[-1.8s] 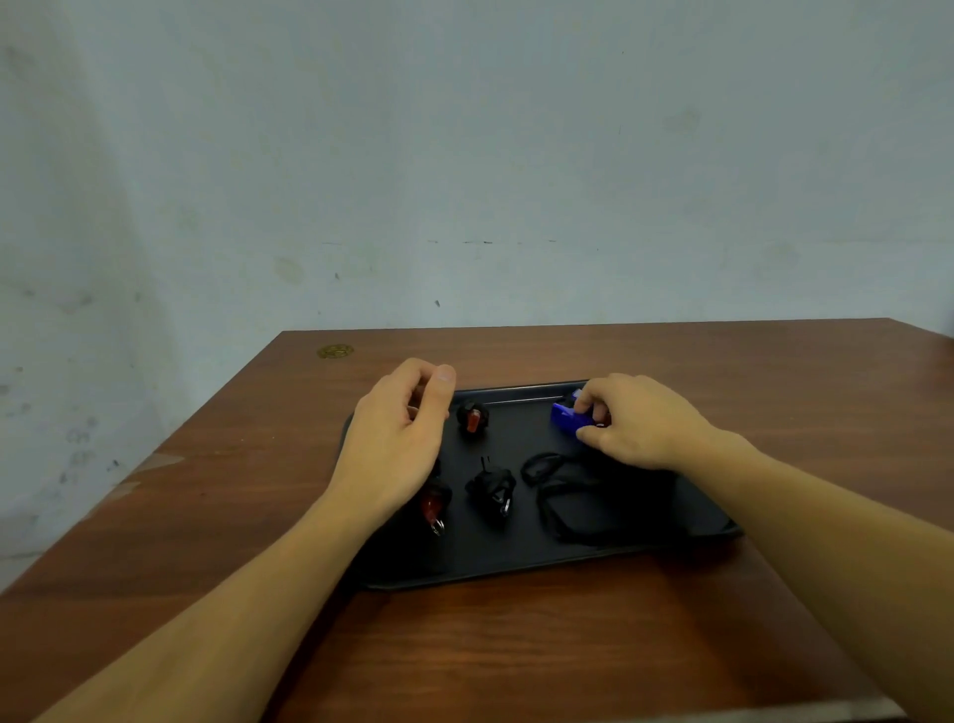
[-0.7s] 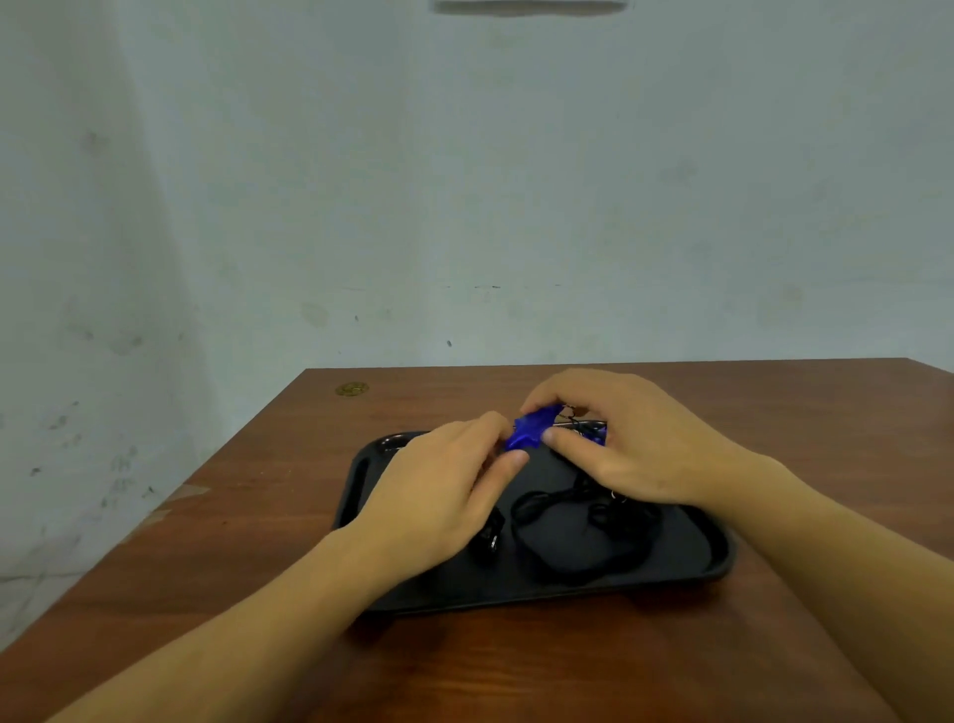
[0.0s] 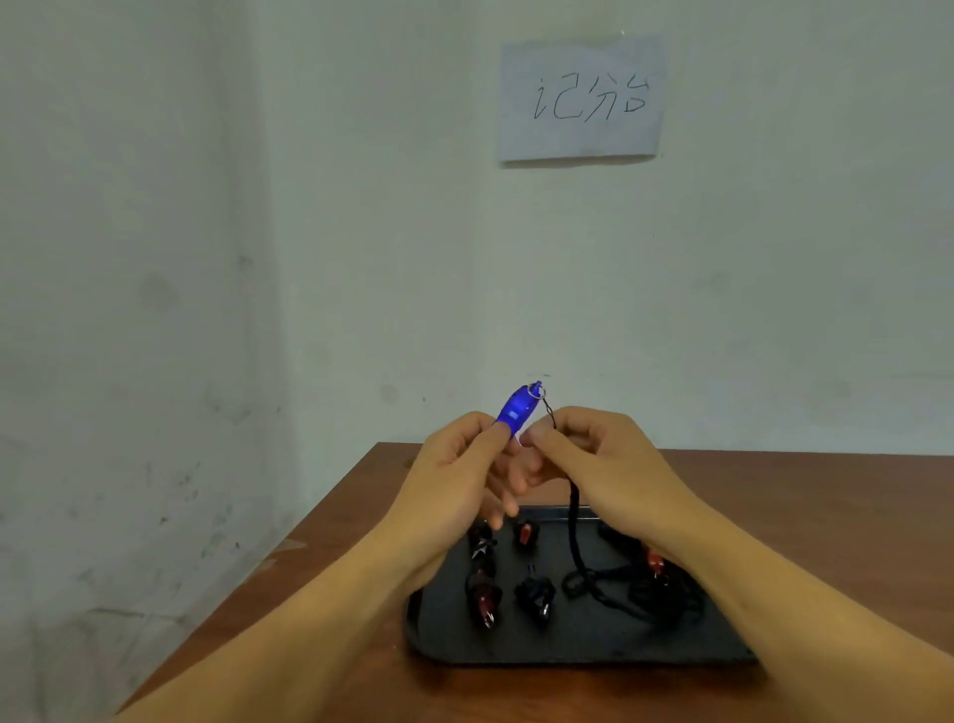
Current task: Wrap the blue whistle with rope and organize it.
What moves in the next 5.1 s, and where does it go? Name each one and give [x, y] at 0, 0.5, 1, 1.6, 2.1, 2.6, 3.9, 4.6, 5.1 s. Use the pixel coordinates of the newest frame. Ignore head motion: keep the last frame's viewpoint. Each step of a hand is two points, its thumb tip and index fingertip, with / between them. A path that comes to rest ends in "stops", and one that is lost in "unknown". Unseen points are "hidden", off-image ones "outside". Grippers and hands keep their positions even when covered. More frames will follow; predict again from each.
blue whistle with black rope: [517, 408] [525, 388] [579, 566] [544, 460] [564, 506] [529, 451] [519, 473] [546, 501] [526, 478]
left hand: [506, 429]/[519, 456] [503, 405]/[506, 435] [560, 558]/[544, 558] [522, 462]/[517, 481] [546, 508]/[543, 507] [508, 451]/[517, 467] [501, 475]/[499, 487] [521, 496]/[531, 510] [514, 480]/[516, 496]
right hand: [532, 426]/[522, 444] [550, 405]/[556, 426] [556, 513]/[551, 517] [549, 480]/[547, 506] [557, 484]/[572, 502] [510, 474]/[528, 495] [530, 483]/[526, 498] [546, 475]/[563, 508] [533, 505]/[526, 516]

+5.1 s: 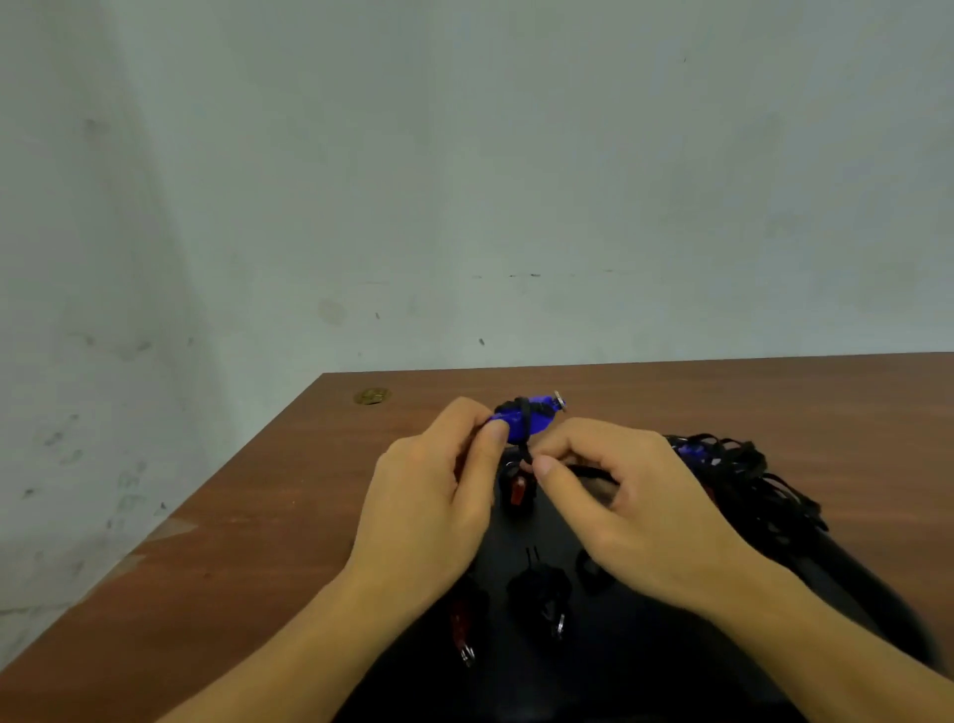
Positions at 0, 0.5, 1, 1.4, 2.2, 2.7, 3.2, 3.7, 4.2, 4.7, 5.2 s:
blue whistle with black rope: [523, 417] [541, 439] [591, 490] [618, 502] [524, 414] [533, 453] [600, 490] [539, 419] [496, 411] [530, 452] [554, 427]
left hand: [503, 422]/[507, 447] [520, 448]/[497, 461] [564, 491]/[549, 498] [579, 485]/[577, 510] [491, 419]/[508, 441] [508, 452]/[494, 472] [559, 475]/[565, 504] [504, 425]/[531, 458] [478, 415]/[479, 440] [531, 453]/[510, 475] [547, 435]/[542, 419]
right hand: [536, 460]/[525, 479] [560, 443]/[571, 456] [572, 442]/[599, 474] [590, 439]/[606, 484] [541, 457]/[526, 485] [559, 451]/[567, 484] [588, 426]/[612, 482] [542, 467]/[549, 516] [561, 445]/[552, 457] [547, 451]/[535, 442] [545, 465]/[540, 416]

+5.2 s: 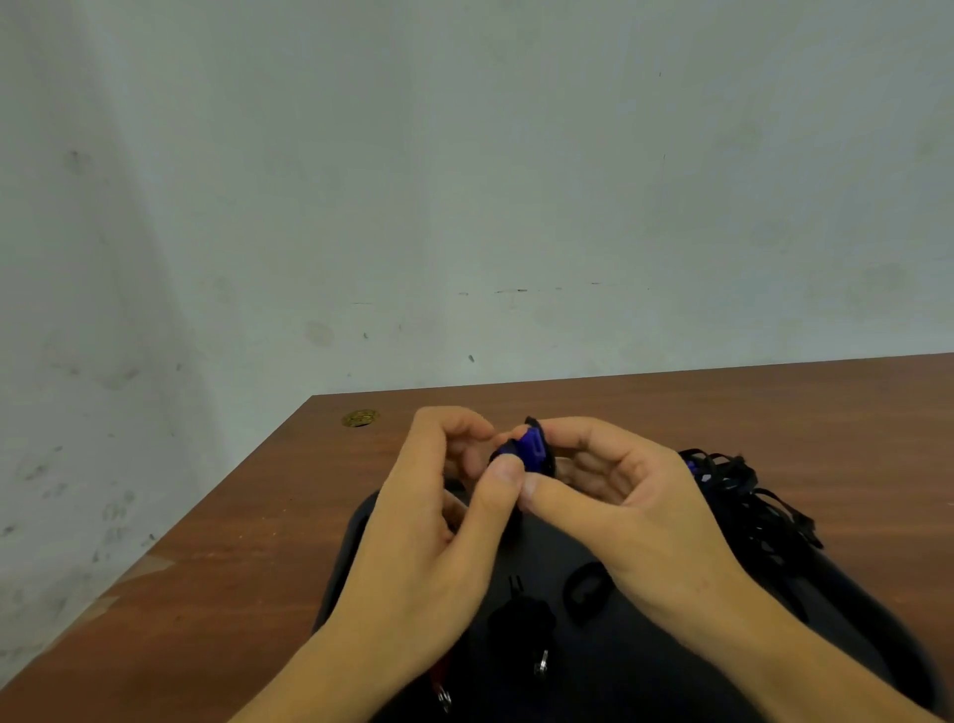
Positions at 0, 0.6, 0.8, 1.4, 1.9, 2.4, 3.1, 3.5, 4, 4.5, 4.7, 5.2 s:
blue whistle with black rope: [526, 455] [520, 459] [524, 464] [507, 483] [510, 489] [498, 487] [510, 464] [500, 474] [511, 497] [510, 489] stops
left hand: [517, 465]/[514, 448] [492, 437]/[565, 478] [498, 447]/[547, 491] [544, 489]/[561, 471] [541, 480]/[552, 478] [522, 476]/[541, 481] [523, 481]/[507, 481] [518, 487]/[495, 456] [561, 535]/[516, 485] [527, 500]/[487, 487] [533, 501]/[502, 459] [523, 487]/[541, 470]
right hand: [519, 495]/[513, 443] [504, 505]/[498, 439] [519, 503]/[501, 457] [544, 472]/[526, 472] [562, 493]/[534, 467] [539, 478]/[520, 457] [543, 461]/[521, 436] [541, 487]/[520, 468] [542, 477]/[526, 461] [532, 473]/[527, 480] [530, 473]/[521, 475] [525, 469]/[525, 483]

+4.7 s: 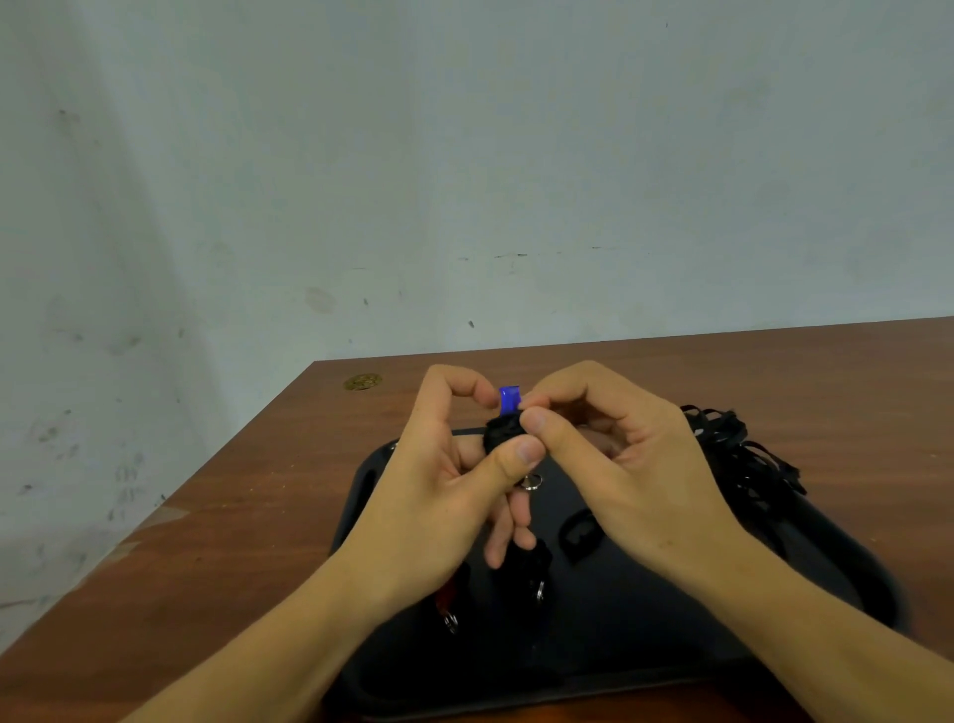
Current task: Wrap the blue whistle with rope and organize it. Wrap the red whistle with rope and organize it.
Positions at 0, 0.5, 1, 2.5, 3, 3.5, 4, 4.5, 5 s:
blue whistle with black rope: [508, 428] [506, 431] [488, 411] [571, 454] [571, 456] [598, 460] stops
red whistle with black rope: hidden [695, 476] [695, 476] [695, 476] [695, 476] [695, 476] [695, 476] [714, 470] [729, 415]
left hand: [531, 444]/[502, 406] [522, 433]/[540, 417] [501, 411]/[525, 400] [519, 462]/[510, 440] [517, 461]/[512, 447] [546, 467]/[541, 472] [595, 467]/[589, 470] [778, 487]/[733, 428] [735, 438]/[750, 399]
right hand: [529, 418]/[520, 419] [524, 415]/[524, 429] [524, 419]/[489, 403] [569, 457]/[576, 453] [581, 444]/[582, 449] [679, 470]/[662, 466] [702, 472]/[668, 414] [726, 485]/[682, 339] [761, 405]/[708, 256]

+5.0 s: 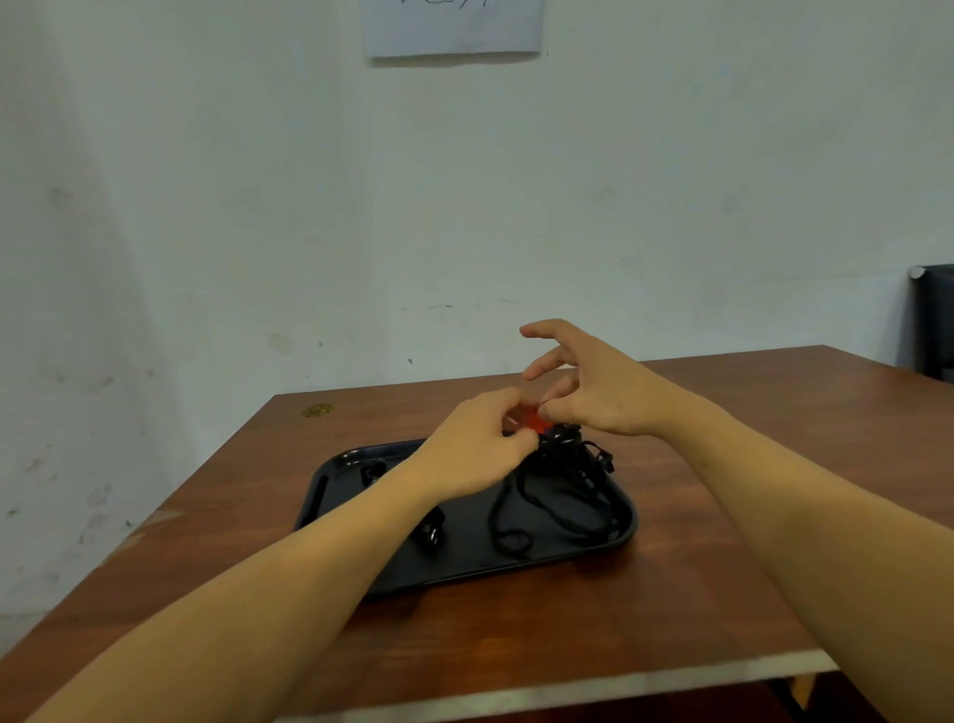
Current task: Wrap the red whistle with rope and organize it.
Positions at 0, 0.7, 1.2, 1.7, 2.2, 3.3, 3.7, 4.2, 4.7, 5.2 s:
red whistle with black rope: [531, 419] [442, 355] [441, 380] [448, 368] [434, 346] [472, 450] [438, 400] [433, 425] [439, 427] [432, 410]
left hand: [533, 431]/[548, 410] [435, 370]/[454, 366] [431, 403]/[440, 386] [439, 376]/[447, 406] [418, 356]/[423, 390] [451, 450]/[451, 472] [419, 406]/[424, 425] [420, 431]/[418, 441] [423, 427]/[434, 428] [408, 412]/[423, 415]
right hand: [545, 413]/[520, 330] [470, 346]/[459, 359] [487, 343]/[478, 365] [476, 331]/[470, 349] [432, 343]/[427, 362] [437, 412]/[458, 439] [423, 408]/[428, 436] [419, 407]/[443, 421] [443, 401]/[469, 429] [440, 409]/[438, 433]

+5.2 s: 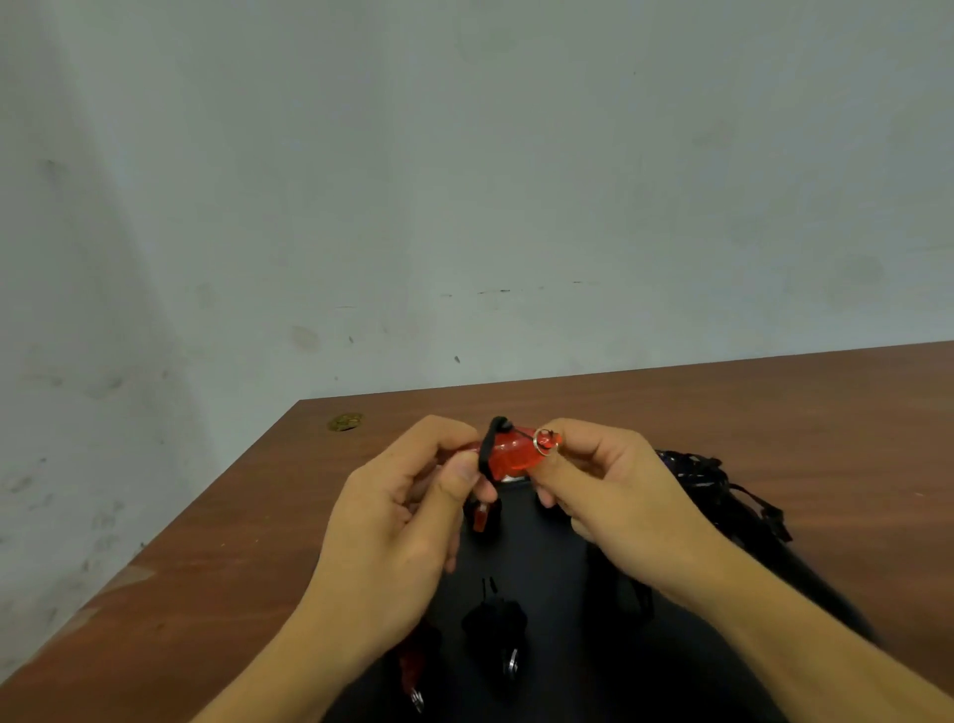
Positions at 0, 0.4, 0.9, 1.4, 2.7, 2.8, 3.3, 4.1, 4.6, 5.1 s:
red whistle with black rope: [511, 452] [475, 455] [515, 475] [549, 547] [518, 524] [531, 533] [530, 492] [465, 468] [484, 499] [477, 485]
left hand: [469, 454]/[494, 457] [441, 458]/[455, 471] [488, 482]/[498, 477] [507, 528]/[527, 537] [492, 503]/[470, 536] [501, 515]/[485, 547] [497, 498]/[497, 535] [434, 463]/[431, 493] [473, 493]/[443, 526] [482, 488]/[485, 480]
right hand: [521, 446]/[518, 486] [492, 507]/[476, 503] [533, 436]/[533, 448] [519, 483]/[552, 501] [523, 467]/[544, 504] [530, 468]/[539, 508] [531, 464]/[551, 519] [504, 521]/[534, 554] [512, 495]/[527, 517] [514, 475]/[501, 476]

